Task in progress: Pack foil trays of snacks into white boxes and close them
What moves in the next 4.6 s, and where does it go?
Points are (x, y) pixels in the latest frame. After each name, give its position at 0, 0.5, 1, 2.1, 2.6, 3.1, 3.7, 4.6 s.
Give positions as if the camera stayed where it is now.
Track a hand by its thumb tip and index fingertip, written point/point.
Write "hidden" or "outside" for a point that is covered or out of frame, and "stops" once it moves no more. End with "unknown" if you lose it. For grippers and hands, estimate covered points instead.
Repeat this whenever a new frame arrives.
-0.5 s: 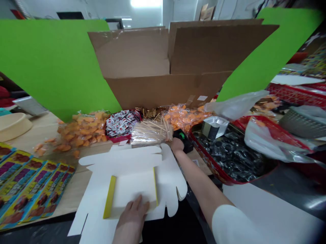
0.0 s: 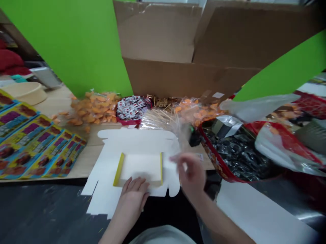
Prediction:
wrapped wooden stick: (179, 138) (149, 172) stops
foil tray: hidden hidden (230, 113) (132, 170) stops
orange piece in clear wrapper: hidden hidden hidden hidden hidden (210, 104) (224, 110) (179, 130)
left hand: (145, 192)/(150, 184) (151, 191)/(149, 175) (149, 187)/(153, 175) (120, 183)/(134, 177) (129, 196)/(137, 182) (129, 193)/(137, 181) (218, 154)/(201, 120) (195, 135)/(180, 112)
right hand: (175, 155)/(174, 150) (196, 138)/(192, 139) (230, 114)/(226, 120) (152, 181)/(148, 173) (193, 125)/(191, 122) (206, 111)/(206, 113) (248, 113)/(244, 116) (214, 121)/(208, 122)

